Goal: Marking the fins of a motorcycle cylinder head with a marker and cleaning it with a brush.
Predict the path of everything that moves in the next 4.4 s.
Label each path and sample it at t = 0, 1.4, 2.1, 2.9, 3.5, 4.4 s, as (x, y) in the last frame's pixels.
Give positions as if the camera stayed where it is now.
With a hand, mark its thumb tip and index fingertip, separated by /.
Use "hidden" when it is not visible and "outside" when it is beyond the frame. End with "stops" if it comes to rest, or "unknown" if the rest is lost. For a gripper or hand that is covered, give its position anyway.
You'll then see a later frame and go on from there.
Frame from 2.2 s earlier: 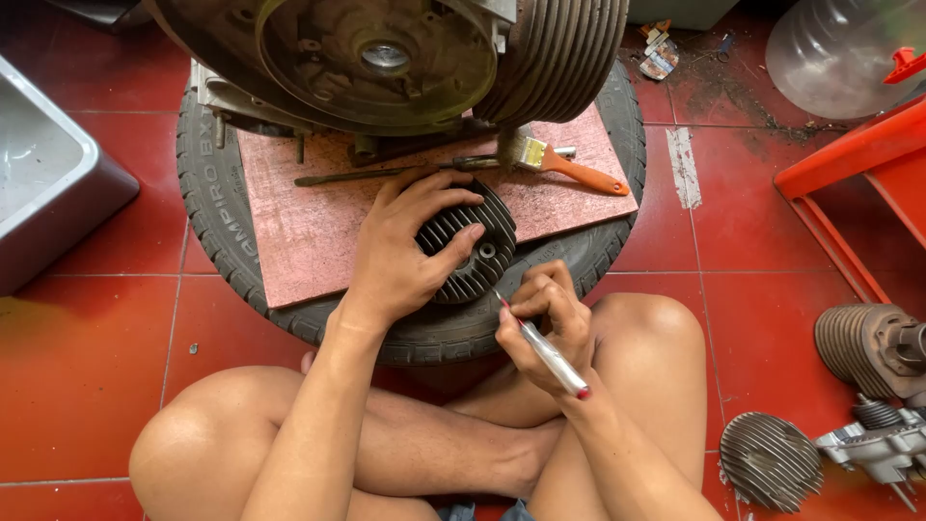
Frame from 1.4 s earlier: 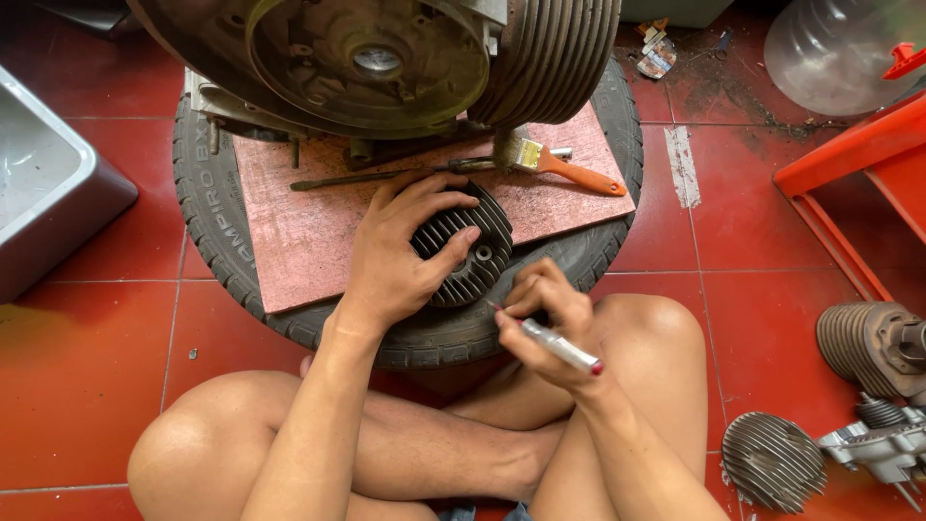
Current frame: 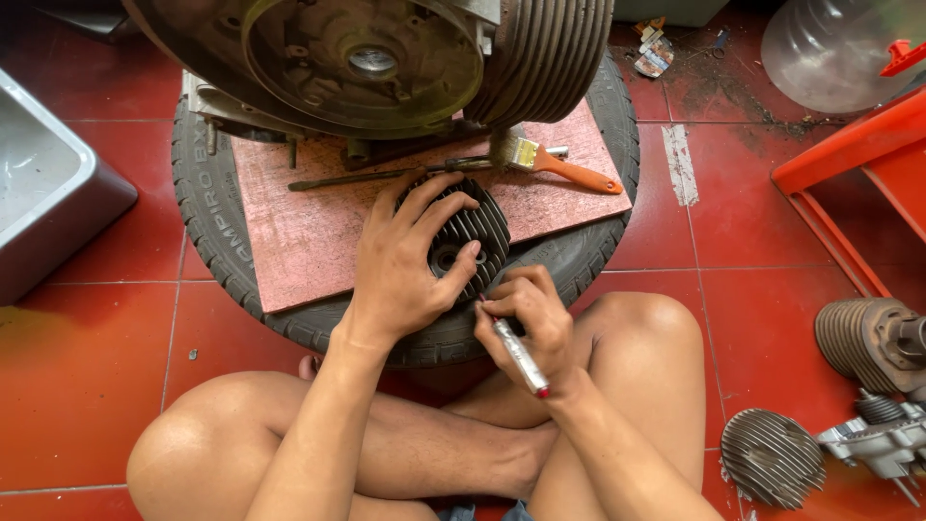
silver and red marker: (518, 355) (532, 340) (520, 369) (503, 366) (496, 372) (534, 379)
right hand: (478, 305)/(486, 314) (494, 294)/(505, 305) (479, 314)/(491, 326) (471, 304)/(479, 317) (453, 371)/(469, 304) (511, 346)/(519, 349)

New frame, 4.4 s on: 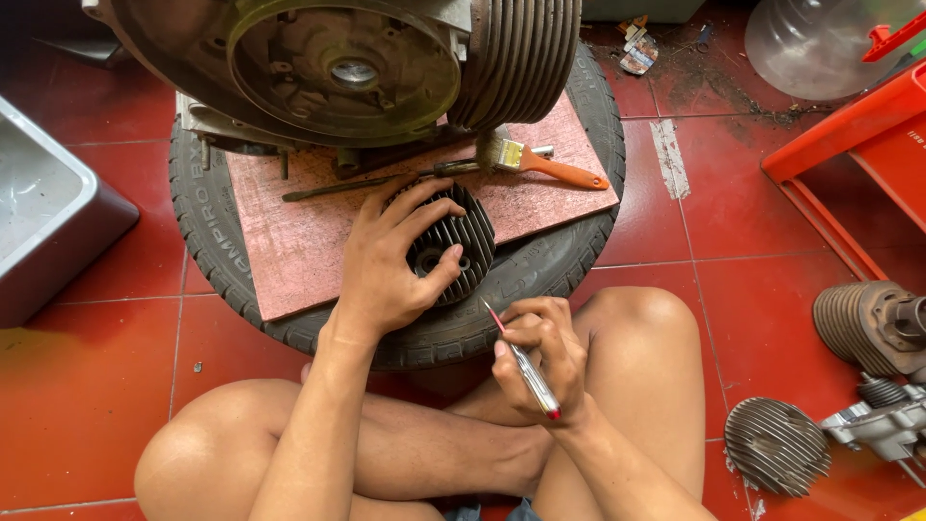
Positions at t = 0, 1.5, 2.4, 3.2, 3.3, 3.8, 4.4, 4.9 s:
silver and red marker: (528, 370) (509, 346) (522, 338) (545, 359) (533, 356) (508, 363) (515, 352) (516, 351)
left hand: (458, 245)/(460, 212) (462, 246)/(464, 209) (475, 246)/(458, 213) (488, 246)/(470, 229) (488, 246)/(470, 229) (485, 234)/(464, 223) (482, 224)/(460, 218) (482, 225)/(460, 218)
right hand: (504, 340)/(512, 342) (483, 314)/(489, 315) (493, 304)/(500, 310) (506, 323)/(514, 332) (495, 318)/(504, 321) (487, 321)/(493, 335) (492, 315)/(496, 322) (490, 316)/(494, 323)

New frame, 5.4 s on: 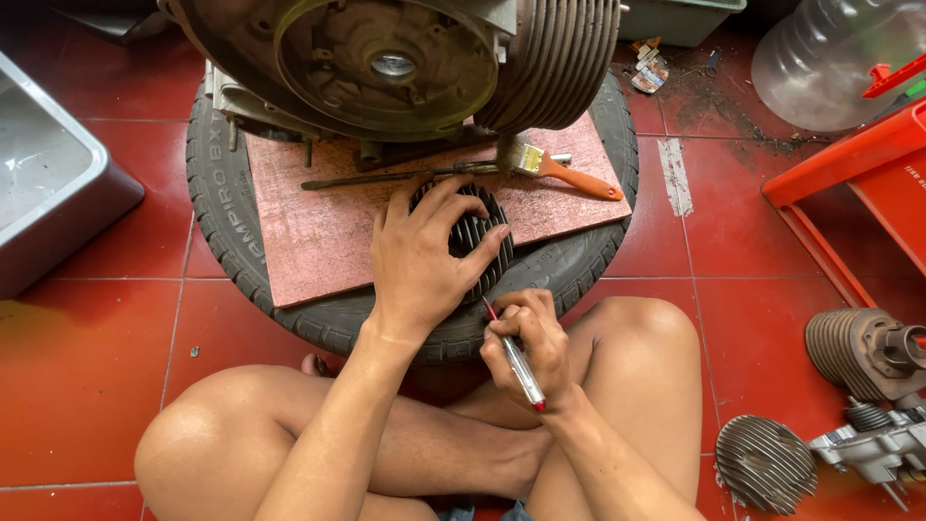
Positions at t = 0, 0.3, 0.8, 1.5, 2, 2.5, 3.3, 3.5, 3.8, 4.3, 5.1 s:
silver and red marker: (518, 365) (506, 365) (496, 372) (513, 373) (494, 388) (491, 372) (502, 377) (501, 369) (512, 371) (501, 380) (505, 378)
left hand: (503, 225)/(479, 215) (504, 226)/(480, 216) (488, 231)/(485, 211) (448, 218)/(474, 196) stops
right hand: (490, 327)/(494, 333) (487, 325)/(487, 332) (475, 333)/(476, 341) (479, 345)/(469, 341) (464, 352)/(468, 353) (468, 343)/(479, 344) (473, 340)/(479, 347) (473, 334)/(478, 342) (479, 335)/(487, 342) (475, 345)/(484, 352) (478, 347)/(484, 353)

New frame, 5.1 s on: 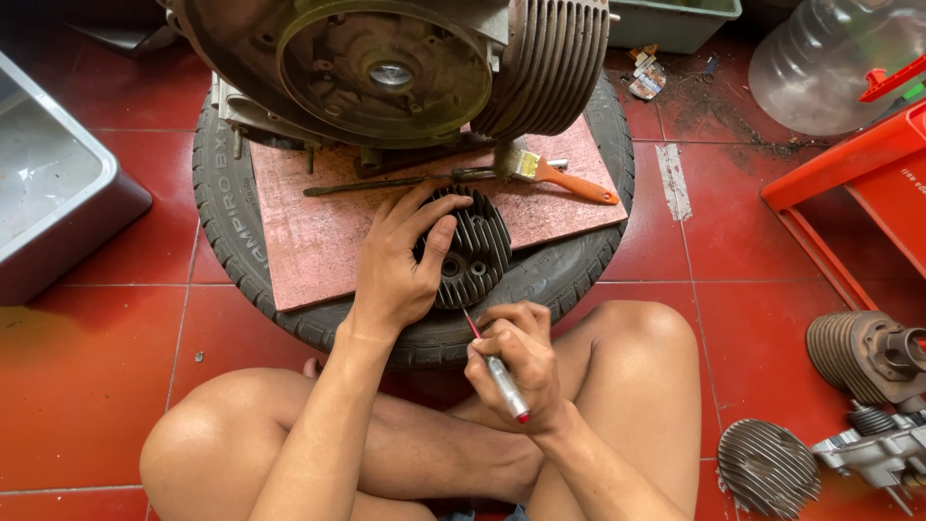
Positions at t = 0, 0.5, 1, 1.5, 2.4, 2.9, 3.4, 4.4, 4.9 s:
dark finned cylinder head: (457, 247) (458, 247) (459, 242) (455, 245) (449, 211) (382, 190) (360, 212) (425, 242) (425, 231)
silver and red marker: (502, 378) (499, 377) (603, 320) (537, 297) (539, 282) (583, 212) (674, 271) (532, 343) (602, 338)
orange-handled paintbrush: (551, 175) (551, 175) (551, 175) (551, 175) (551, 175) (548, 173) (604, 210) (498, 307) (551, 291)
left hand: (450, 222)/(466, 202) (452, 220)/(468, 200) (482, 233)/(457, 192) (489, 230)/(427, 183) (487, 234)/(439, 173) (422, 215)/(332, 156) (367, 212)/(295, 173) (418, 200)/(422, 180) (480, 260)/(427, 184)
right hand: (475, 348)/(481, 353) (475, 346)/(480, 349) (576, 263)/(568, 278) (511, 263)/(510, 254) (508, 252)/(509, 234) (563, 191)/(570, 173) (626, 235)/(617, 226) (525, 345)/(521, 319) (562, 333)/(568, 290)

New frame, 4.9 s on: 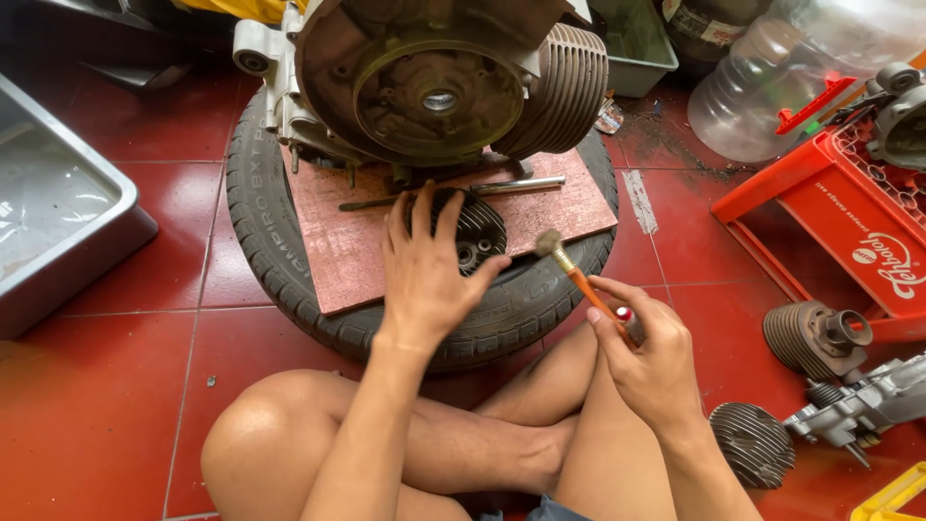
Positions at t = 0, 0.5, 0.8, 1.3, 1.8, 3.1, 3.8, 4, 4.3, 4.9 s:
dark finned cylinder head: (459, 236) (458, 235) (461, 235) (462, 235) (466, 235) (480, 236) stops
silver and red marker: (624, 314) (646, 303) (575, 316) (597, 285) (604, 183) (590, 243) (589, 260) (579, 267) (565, 277) (583, 286)
orange-handled paintbrush: (577, 278) (611, 278) (539, 295) (570, 261) (549, 192) stops
left hand: (509, 258)/(459, 195) (481, 288)/(486, 211) (481, 289)/(469, 195) (482, 289)/(466, 192) (497, 275)/(492, 214) (512, 287)/(465, 175) (500, 292)/(479, 194) (497, 294)/(487, 197) (504, 286)/(485, 195) (487, 294)/(496, 200)
right hand: (588, 315)/(591, 277) (567, 319)/(603, 276) (544, 323)/(548, 300) (565, 290)/(566, 268) (574, 207)/(577, 176) (559, 249)/(567, 233) (563, 252)/(563, 252) (544, 262)/(550, 264) (536, 268)/(547, 273) (550, 272)/(558, 286)

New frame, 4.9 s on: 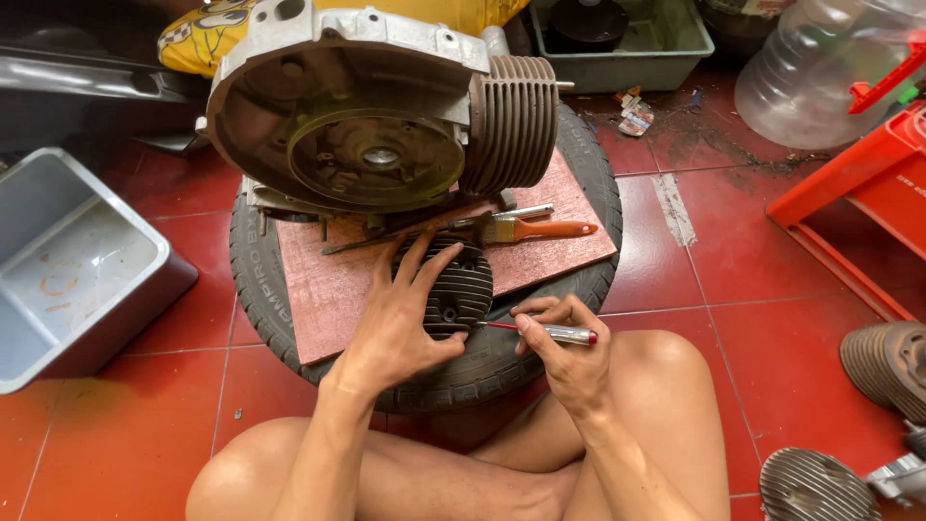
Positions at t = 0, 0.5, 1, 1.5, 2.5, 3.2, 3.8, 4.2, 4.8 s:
silver and red marker: (556, 333) (545, 340) (520, 351) (561, 343) (598, 226) (607, 277) (535, 368) (526, 368) (508, 306)
left hand: (459, 341)/(459, 244) (452, 344)/(460, 242) (446, 348)/(459, 245) (463, 293)/(419, 205) (439, 276)/(429, 237) (467, 272)/(467, 239) (466, 273)/(465, 242) (464, 272)/(464, 240) (409, 246)/(429, 239)
right hand: (518, 319)/(530, 332) (511, 324)/(523, 340) (487, 341)/(500, 343) (527, 332)/(540, 329) (566, 202)/(573, 211) (572, 257)/(577, 260) (500, 355)/(512, 352) (501, 356)/(509, 353) (471, 308)/(483, 289)

